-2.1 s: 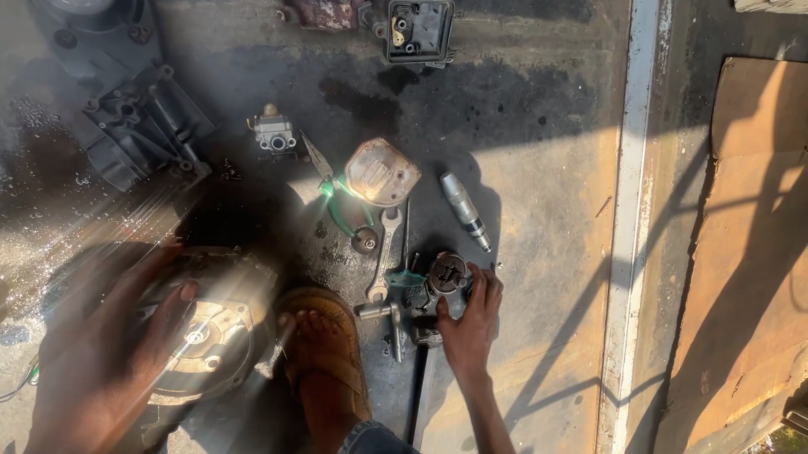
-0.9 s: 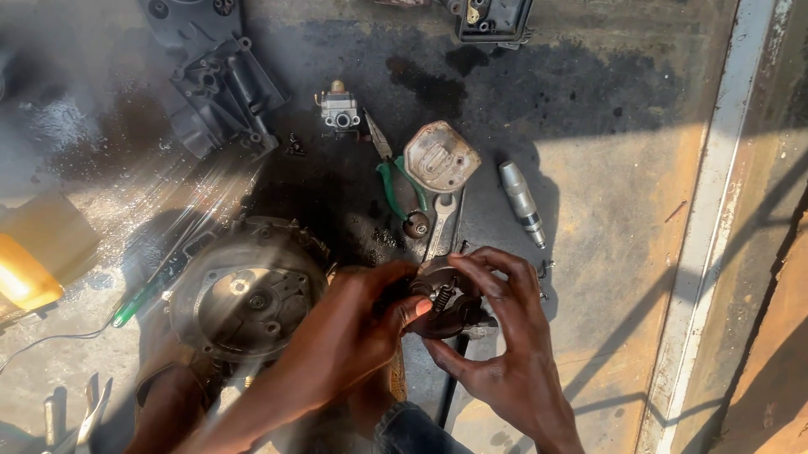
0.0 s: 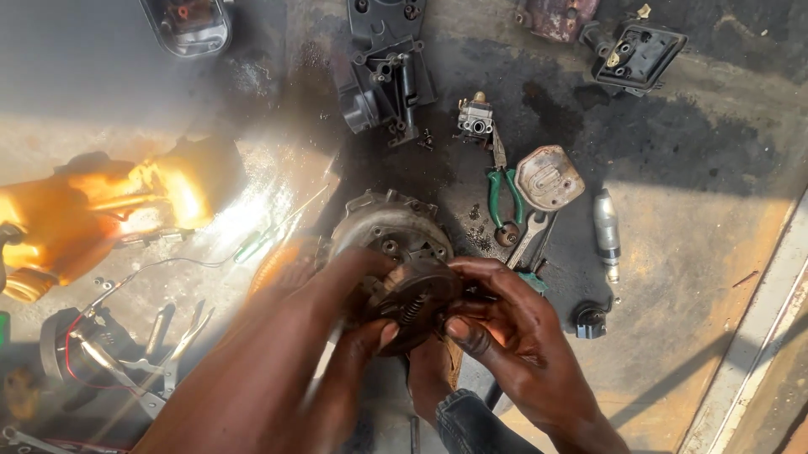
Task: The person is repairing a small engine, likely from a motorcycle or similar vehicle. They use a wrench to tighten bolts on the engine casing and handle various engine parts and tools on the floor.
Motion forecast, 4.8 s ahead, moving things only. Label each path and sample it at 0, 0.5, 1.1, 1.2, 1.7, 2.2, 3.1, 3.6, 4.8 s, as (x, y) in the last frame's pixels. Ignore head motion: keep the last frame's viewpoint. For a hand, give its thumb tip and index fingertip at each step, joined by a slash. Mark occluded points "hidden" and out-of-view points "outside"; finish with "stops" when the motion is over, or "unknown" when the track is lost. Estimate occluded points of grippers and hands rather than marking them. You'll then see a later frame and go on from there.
round centrifugal clutch with spring: (417, 303) (265, 243) (150, 228) (168, 229) (181, 235) (316, 334) (357, 315) (363, 307) (388, 331)
grey metal engine casing: (389, 252) (389, 252) (389, 252) (389, 252) (389, 252) (389, 252) (389, 252) (389, 252) (367, 257)
left hand: (389, 328)/(396, 246) (184, 277)/(215, 210) outside/(70, 209) outside/(94, 210) outside/(73, 183) (259, 389)/(287, 342) (297, 329)/(315, 283) (326, 311)/(334, 281) (336, 336)/(378, 289)
right hand: (456, 326)/(460, 264) (311, 269)/(317, 224) (247, 264)/(285, 218) (260, 268)/(288, 228) (273, 252)/(306, 206) (319, 372)/(350, 327) (387, 344)/(398, 299) (393, 334)/(393, 307) (411, 350)/(422, 309)

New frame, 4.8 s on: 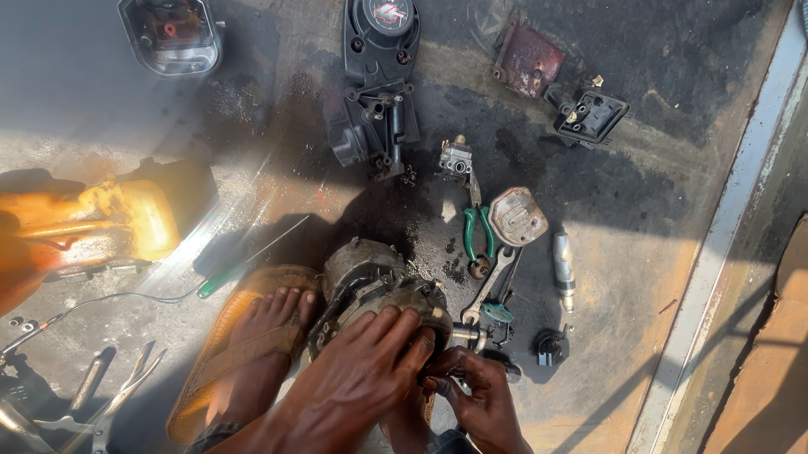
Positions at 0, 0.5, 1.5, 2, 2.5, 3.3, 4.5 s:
round centrifugal clutch with spring: (429, 373) hidden hidden hidden (406, 370) (396, 373) (387, 358)
grey metal engine casing: (379, 303) (375, 306) (364, 306) (364, 310) (368, 315) stops
left hand: (393, 380)/(427, 339) (405, 382)/(459, 351) (397, 432)/(449, 366) (361, 394)/(407, 397) outside/(340, 448) (314, 451)/(316, 437) (304, 422)/(344, 416)
right hand: (441, 387)/(451, 352) (448, 397)/(458, 362) (438, 400)/(434, 377) (442, 412)/(450, 376) (430, 411)/(431, 380) (422, 414)/(413, 384) (418, 411)/(388, 385)

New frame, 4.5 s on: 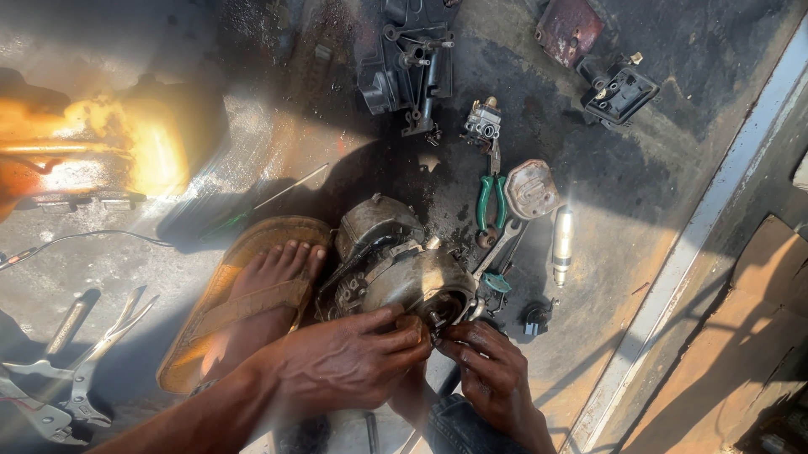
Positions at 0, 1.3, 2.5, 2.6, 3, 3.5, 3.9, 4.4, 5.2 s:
round centrifugal clutch with spring: (439, 313) (448, 320) stops
left hand: (358, 368)/(397, 364) (410, 368)/(438, 325) (383, 367)/(438, 340) (374, 370)/(432, 352) (388, 381)/(416, 359) (398, 365)/(374, 375) (394, 366)/(384, 358) (390, 369)/(385, 363) (380, 363)/(391, 359)
right hand: (465, 363)/(441, 338) (474, 367)/(445, 342) (448, 362)/(444, 344) (451, 364)/(444, 346) (455, 366)/(451, 352) (456, 371)/(452, 359) (457, 380)/(444, 358) (453, 376)/(442, 352) (440, 375)/(436, 352)

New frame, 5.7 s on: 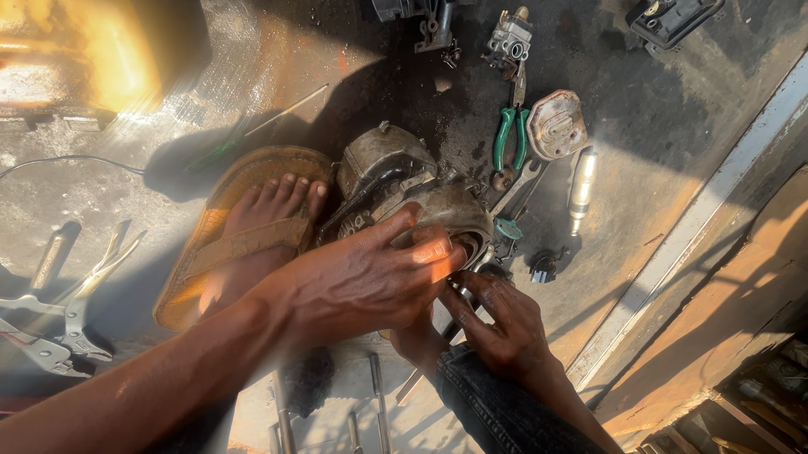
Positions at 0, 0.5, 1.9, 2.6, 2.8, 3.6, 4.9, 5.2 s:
left hand: (388, 291)/(407, 287) (381, 291)/(410, 288) (387, 289)/(405, 285) (397, 292)/(421, 278) (394, 290)/(419, 276) (370, 286)/(424, 285) (369, 286)/(415, 281) (370, 285)/(412, 278)
right hand: (460, 305)/(447, 287) (455, 308)/(445, 287) (447, 287)/(459, 274) (444, 288)/(460, 279) (448, 292)/(474, 279) (450, 273)/(462, 255) (454, 243)/(476, 263) (462, 253)/(477, 254)

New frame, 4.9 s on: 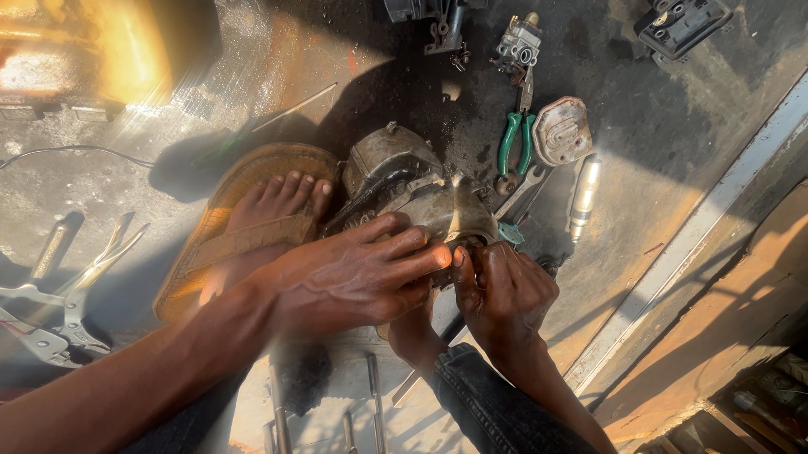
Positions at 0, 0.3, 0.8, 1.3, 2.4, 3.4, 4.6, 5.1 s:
left hand: (371, 289)/(418, 286) (372, 289)/(415, 282) (390, 294)/(445, 267) (422, 282)/(464, 231) (429, 281)/(427, 273) (433, 273)/(453, 249) (429, 285)/(463, 239) (424, 282)/(459, 238)
right hand: (460, 249)/(480, 269) (468, 260)/(482, 260) (457, 270)/(468, 251) (454, 273)/(474, 256) stops

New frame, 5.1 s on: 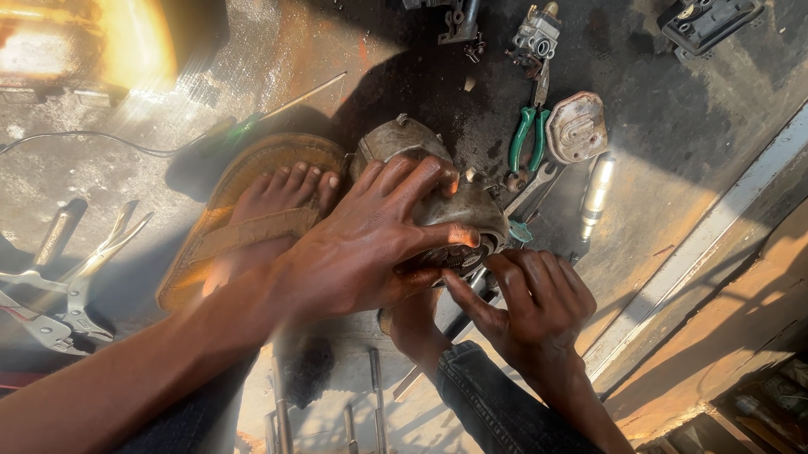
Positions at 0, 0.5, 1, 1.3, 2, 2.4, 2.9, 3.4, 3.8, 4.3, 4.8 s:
grey metal engine casing: (423, 194) (424, 194) (426, 195) (425, 194) (427, 194) (427, 192) (427, 193) (427, 195) (426, 195) (433, 196) (439, 196)
left hand: (429, 286)/(468, 239) (422, 286)/(463, 240) (434, 290)/(478, 236) (431, 293)/(479, 228) (429, 289)/(477, 223) (433, 289)/(479, 227) (432, 288)/(477, 225) (436, 290)/(478, 220) (433, 290)/(476, 223) (431, 283)/(473, 222) (436, 290)/(483, 227)
right hand: (458, 277)/(486, 255) (480, 285)/(477, 260) (483, 282)/(473, 261) (470, 283)/(469, 261) (463, 269)/(474, 246) (470, 272)/(473, 249) (471, 283)/(482, 254) (462, 252)/(487, 258) (464, 267)/(479, 245) (463, 270)/(487, 253) (467, 257)/(487, 252)

